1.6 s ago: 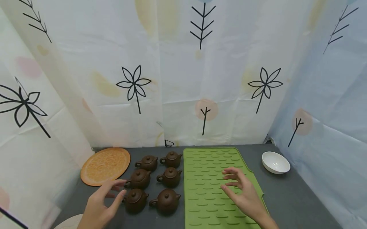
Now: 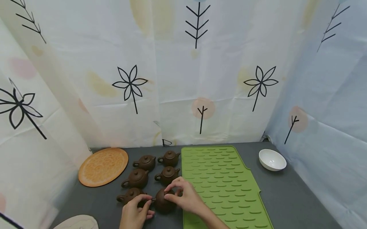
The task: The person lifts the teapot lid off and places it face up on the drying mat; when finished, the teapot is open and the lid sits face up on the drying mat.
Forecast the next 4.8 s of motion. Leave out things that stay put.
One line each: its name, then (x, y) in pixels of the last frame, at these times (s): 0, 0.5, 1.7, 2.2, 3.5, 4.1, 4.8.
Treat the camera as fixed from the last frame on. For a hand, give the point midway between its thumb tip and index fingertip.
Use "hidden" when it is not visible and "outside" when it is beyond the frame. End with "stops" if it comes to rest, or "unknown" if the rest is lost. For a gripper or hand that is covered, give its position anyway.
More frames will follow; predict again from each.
brown clay teapot lid: (165, 195) (180, 191) (235, 181) (240, 178) stops
left hand: (150, 203) (150, 203) (151, 203) (151, 202) (155, 187) (157, 175) (158, 175)
right hand: (163, 195) (181, 190) (232, 181) (239, 179) (237, 173) (214, 168) (175, 171)

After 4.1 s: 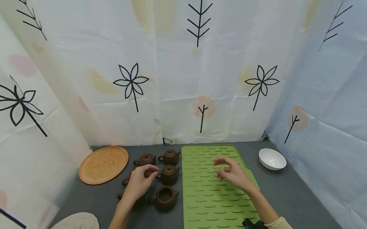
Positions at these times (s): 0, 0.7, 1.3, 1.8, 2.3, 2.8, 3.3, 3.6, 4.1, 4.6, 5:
brown clay teapot lid: (169, 170) (169, 170) (168, 170) (171, 167) (187, 165) (206, 161) (222, 159) (231, 159) (236, 163) stops
right hand: (214, 167) (175, 170) (166, 169) (171, 168) (188, 164) (206, 160) (221, 158) (230, 158) (236, 162) stops

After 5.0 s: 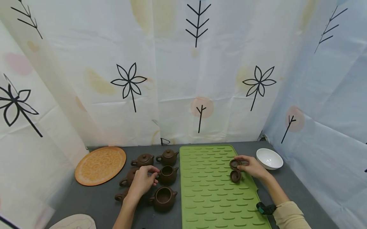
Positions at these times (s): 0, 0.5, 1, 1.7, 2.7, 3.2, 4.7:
brown clay teapot lid: (169, 153) (169, 153) (169, 153) (169, 153) (167, 154) (167, 154) (206, 159)
left hand: (157, 175) (157, 172) (158, 164) (160, 157) stops
right hand: (236, 164) (238, 161) (231, 156) (199, 152) (167, 152) (166, 152) (205, 156)

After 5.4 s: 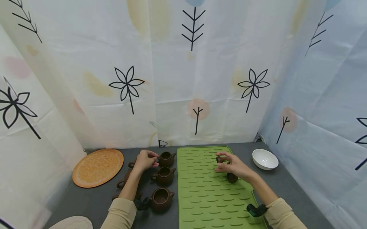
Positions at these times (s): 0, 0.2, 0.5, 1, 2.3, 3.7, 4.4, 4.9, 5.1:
left hand: (156, 159) (156, 159) (157, 159) (157, 159) (146, 157) (129, 163) stops
right hand: (216, 159) (218, 161) (218, 164) (217, 165) (209, 156) (150, 156) (140, 159) (139, 159) (139, 156)

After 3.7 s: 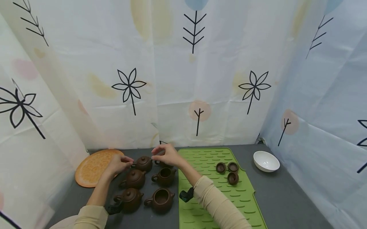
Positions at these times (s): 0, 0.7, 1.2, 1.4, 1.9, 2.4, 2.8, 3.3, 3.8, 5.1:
brown clay teapot lid: (143, 161) (141, 161) (142, 161) (143, 158) (148, 150) (166, 145) (184, 148) (202, 158) (215, 168) (220, 179)
right hand: (151, 157) (141, 160) (140, 159) (140, 156) (145, 150) (166, 145) (184, 146) (201, 156) (212, 168) (219, 179)

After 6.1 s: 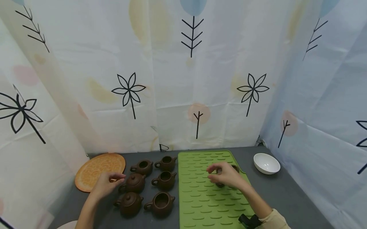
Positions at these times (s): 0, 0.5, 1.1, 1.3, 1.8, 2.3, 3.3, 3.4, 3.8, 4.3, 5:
brown clay teapot lid: (134, 180) (134, 180) (134, 180) (134, 180) (133, 180) (133, 179) (168, 162) (172, 162) (189, 164) (205, 163) (208, 166)
right hand: (206, 175) (178, 172) (146, 181) (138, 181) (131, 180) (130, 179) (170, 163) (174, 163) (189, 161) (204, 160) (206, 166)

